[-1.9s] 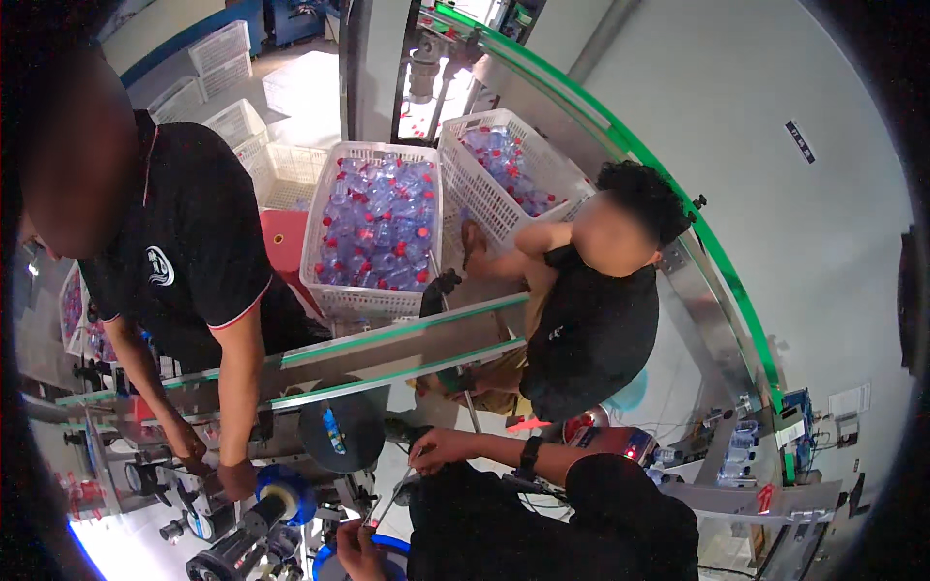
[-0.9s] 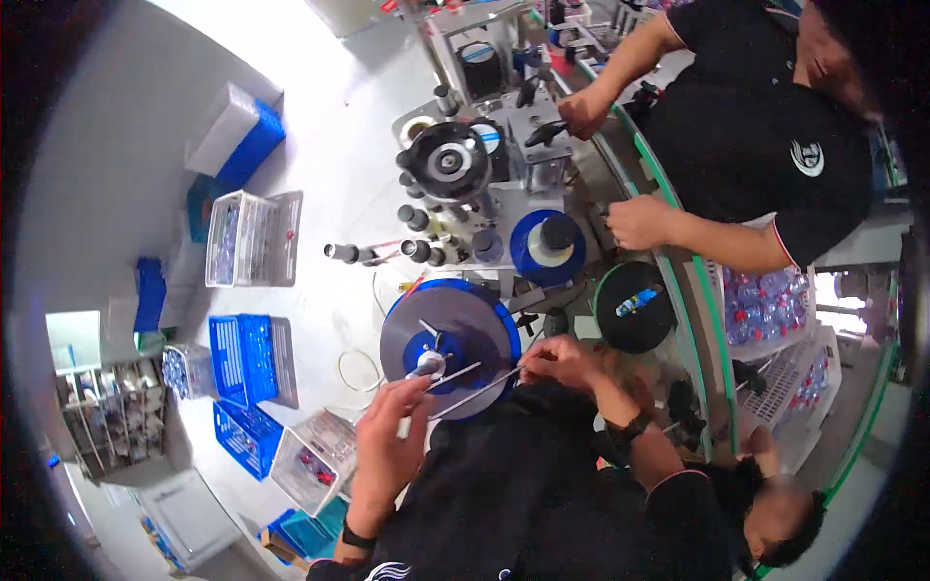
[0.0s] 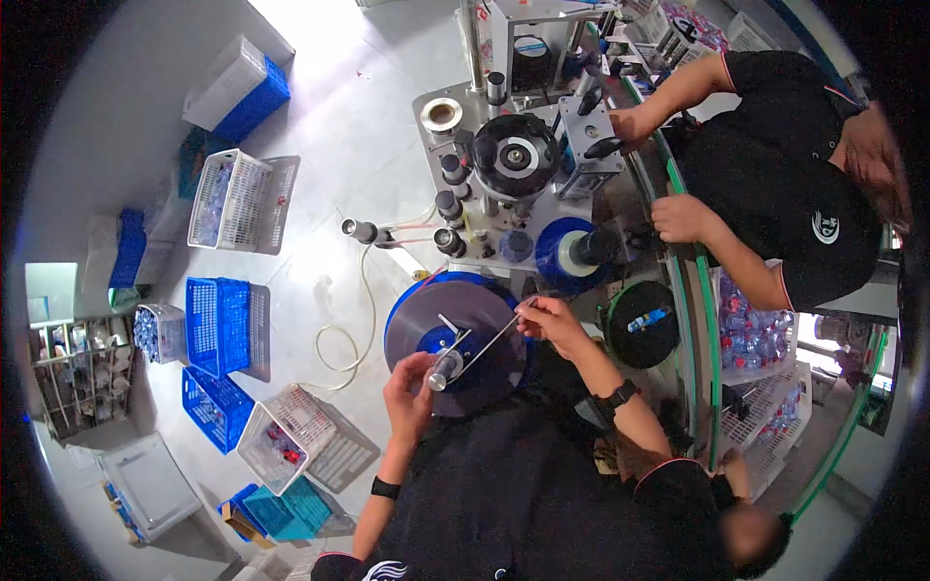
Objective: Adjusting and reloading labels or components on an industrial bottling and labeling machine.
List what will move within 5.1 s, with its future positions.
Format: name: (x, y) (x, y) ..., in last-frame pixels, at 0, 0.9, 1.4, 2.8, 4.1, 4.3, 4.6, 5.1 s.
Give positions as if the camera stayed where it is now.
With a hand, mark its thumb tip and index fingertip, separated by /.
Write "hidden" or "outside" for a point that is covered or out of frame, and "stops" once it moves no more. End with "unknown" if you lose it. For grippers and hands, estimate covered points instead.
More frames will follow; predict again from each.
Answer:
black cylindrical roller: (596, 247) (596, 247) (588, 248) (483, 335) (291, 338) (280, 338) stops
roll of clear label backing film: (573, 253) (573, 253) (569, 256) (570, 238) (837, 366) (861, 422) (870, 463) (805, 402)
left hand: (430, 370)/(424, 358) (409, 360)/(411, 346) (595, 288)/(600, 207) (448, 368)/(396, 337) (239, 336)/(248, 332) (234, 336)/(240, 335) (235, 330)/(242, 330) (222, 317)/(236, 304)
right hand: (521, 308)/(521, 313) (553, 309)/(552, 305) (550, 269)/(581, 222) (556, 251)/(570, 233) (823, 369)/(841, 375) (820, 410)/(845, 411) (809, 444)/(835, 445) (772, 404)/(744, 346)

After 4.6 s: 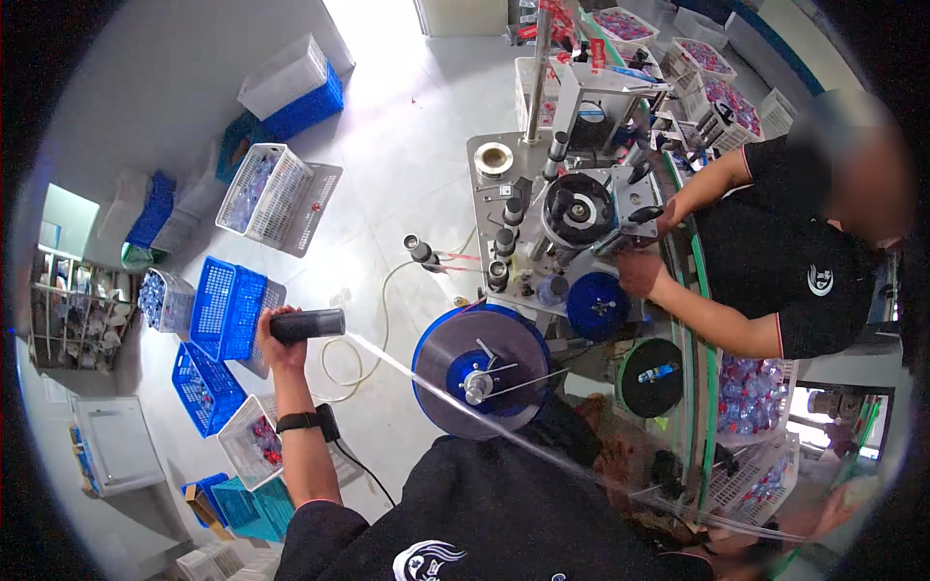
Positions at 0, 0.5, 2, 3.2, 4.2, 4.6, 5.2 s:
black cylindrical roller: (308, 325) (335, 323) (416, 335) (580, 279) (569, 258) (602, 280) (591, 286)
roll of clear label backing film: (857, 494) (798, 426) (581, 533) (551, 503) (579, 490) stops
left hand: (265, 313)/(272, 314) (274, 290)/(290, 281) (414, 320)/(400, 317) (612, 264)/(608, 259) (609, 211)/(614, 236) (636, 285)/(632, 266) (622, 298)/(622, 282)
right hand: (798, 483)/(822, 483) (768, 432)/(745, 383) (594, 555)/(583, 521) (578, 534)/(583, 495) (606, 521)/(606, 476) (603, 516)/(609, 474) (600, 513)/(610, 467)

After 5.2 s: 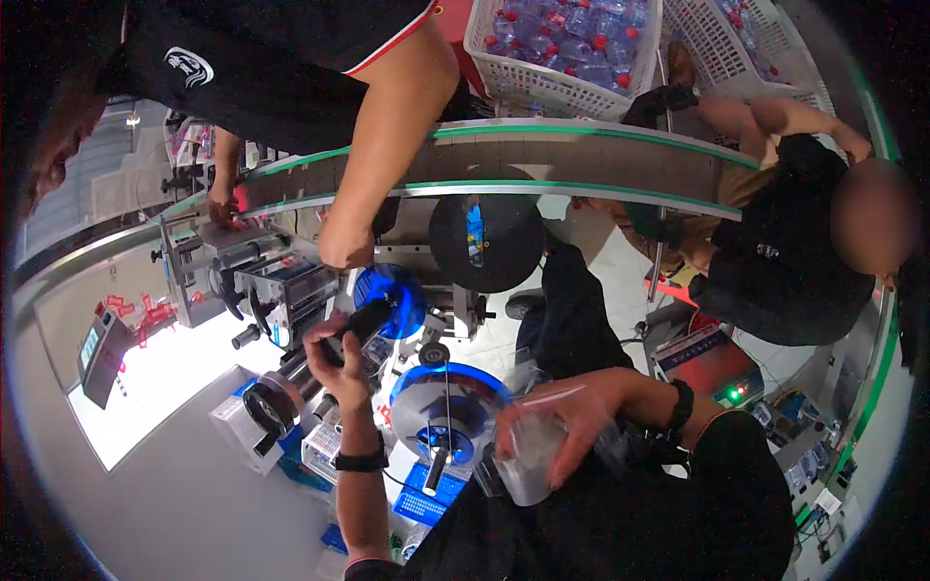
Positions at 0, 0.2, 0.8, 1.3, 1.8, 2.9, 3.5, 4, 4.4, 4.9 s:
black cylindrical roller: (357, 328) (363, 323) (364, 323) (372, 315) (361, 328) (361, 328) (361, 328) (361, 328) hidden hidden
roll of clear label backing film: (532, 459) (534, 457) (524, 454) (541, 446) (534, 464) (631, 386) (780, 223) (582, 439) (528, 458) (518, 492)
left hand: (350, 333)/(334, 331) (352, 329)/(339, 323) (315, 312)/(301, 294) (351, 355)/(343, 341) (552, 487)/(541, 445) (513, 500)/(505, 492) (539, 487)/(533, 474) (545, 487)/(526, 465) (533, 481)/(504, 460) (513, 498)/(510, 487)
right hand: (557, 484)/(506, 455) (561, 484)/(510, 454) (553, 481)/(502, 452) (572, 476)/(527, 446) (580, 479)/(516, 453) (647, 392)/(625, 362) (803, 223)/(794, 197) (572, 453)/(568, 425) (536, 457)/(532, 443) (511, 496)/(509, 486)

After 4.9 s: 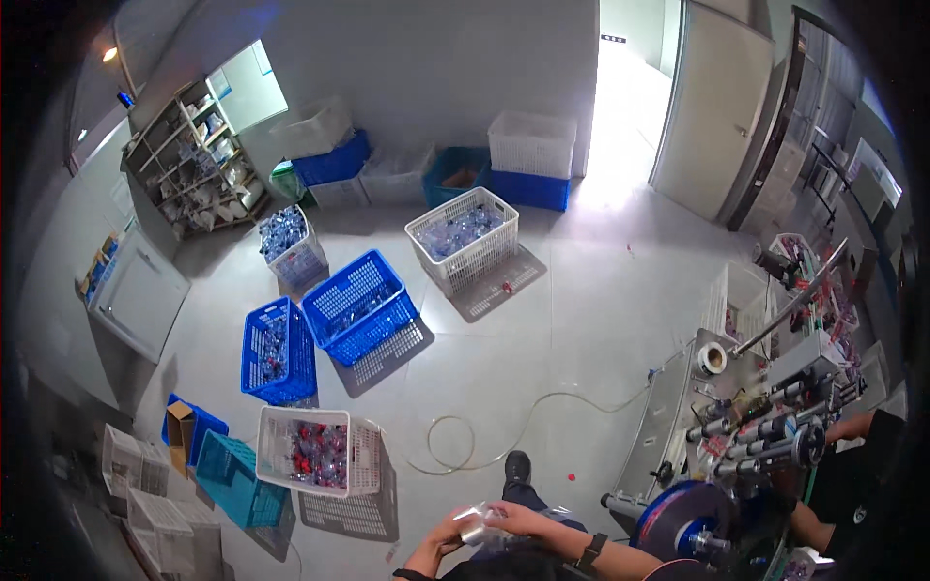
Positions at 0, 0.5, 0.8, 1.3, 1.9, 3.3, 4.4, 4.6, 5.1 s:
roll of clear label backing film: (480, 523) (422, 461) (442, 332) (446, 101) hidden hidden hidden hidden hidden
left hand: (475, 515)/(481, 509) (422, 473)/(416, 456) (443, 340)/(430, 329) (429, 203)/(427, 206) (423, 388)/(422, 395) (507, 402)/(503, 401) (610, 435)/(610, 434) (611, 434)/(610, 432) (615, 447)/(616, 442)
right hand: (487, 519)/(486, 510) (563, 421)/(562, 412) (553, 403)/(556, 393) (558, 376)/(565, 368) (526, 373)/(532, 365) (557, 507)/(565, 501) (646, 576)/(637, 578) (681, 566)/(667, 572) (686, 552)/(678, 552)

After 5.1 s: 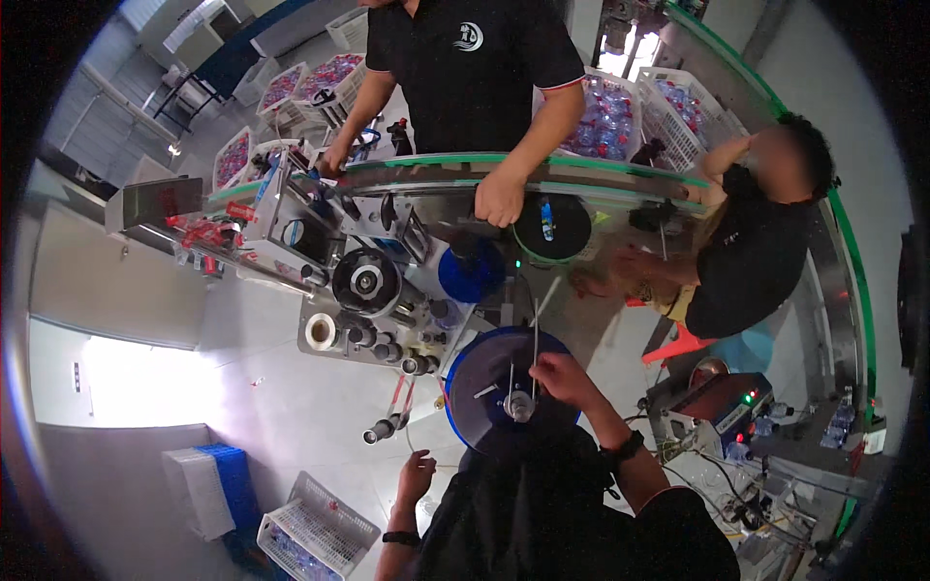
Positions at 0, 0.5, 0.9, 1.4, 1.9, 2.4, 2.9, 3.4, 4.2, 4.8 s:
U-shaped metal rod: (535, 353) (545, 370) (525, 380) (499, 348) (522, 361) (547, 282) (567, 253) (567, 249) stops
left hand: (432, 462)/(426, 454) (475, 449)/(465, 428) (516, 441)/(505, 419) (499, 400)/(484, 391) (504, 385)/(499, 371) (484, 413)/(474, 390) (492, 423)/(481, 398) (500, 422)/(490, 397) (499, 430)/(491, 411) (496, 453)/(493, 448)
right hand: (530, 370)/(532, 373) (540, 372)/(540, 383) (524, 379)/(519, 389) (523, 370)/(510, 375) (547, 330)/(527, 338) (548, 257)/(549, 271) (577, 232)/(574, 239) (572, 228)/(572, 228) (581, 291)/(594, 278) (574, 383)/(574, 388)

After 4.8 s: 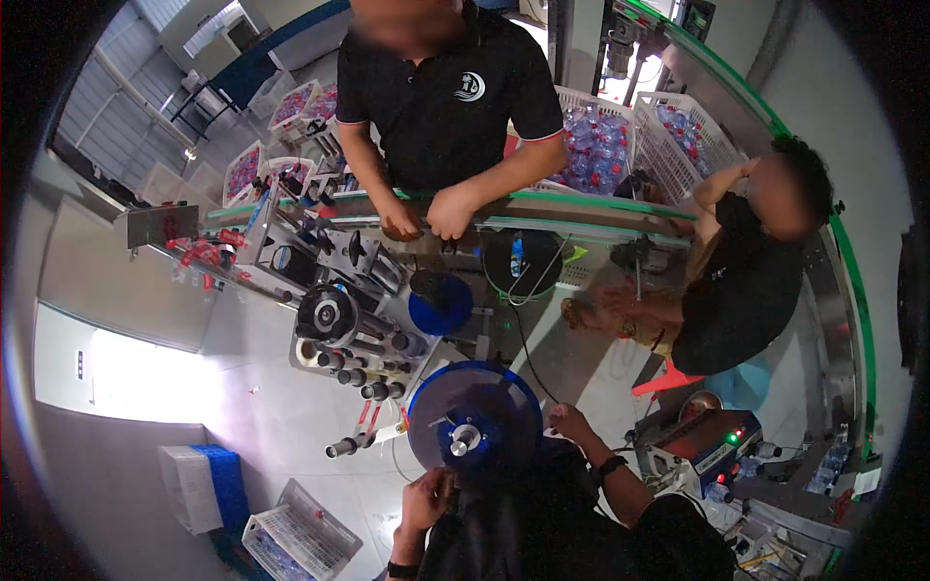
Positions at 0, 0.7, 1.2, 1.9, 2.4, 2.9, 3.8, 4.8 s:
right hand: (548, 417)/(548, 421) (542, 410)/(545, 408) (546, 403)/(543, 405) stops

